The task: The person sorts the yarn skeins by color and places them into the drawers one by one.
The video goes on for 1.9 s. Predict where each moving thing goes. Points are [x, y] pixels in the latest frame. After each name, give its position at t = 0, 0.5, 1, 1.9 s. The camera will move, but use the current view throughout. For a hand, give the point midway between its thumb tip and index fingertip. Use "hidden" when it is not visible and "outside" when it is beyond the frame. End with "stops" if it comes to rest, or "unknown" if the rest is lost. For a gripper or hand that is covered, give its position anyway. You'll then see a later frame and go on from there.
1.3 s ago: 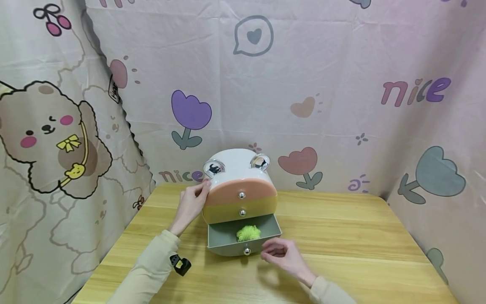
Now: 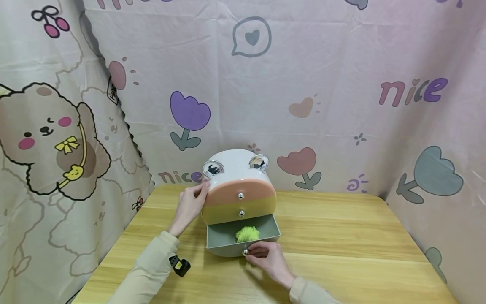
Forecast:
gray-green drawer with silver knob: [243, 241] [243, 241] [243, 236] [240, 228]
right hand: [241, 259] [241, 257] [241, 249] [238, 236]

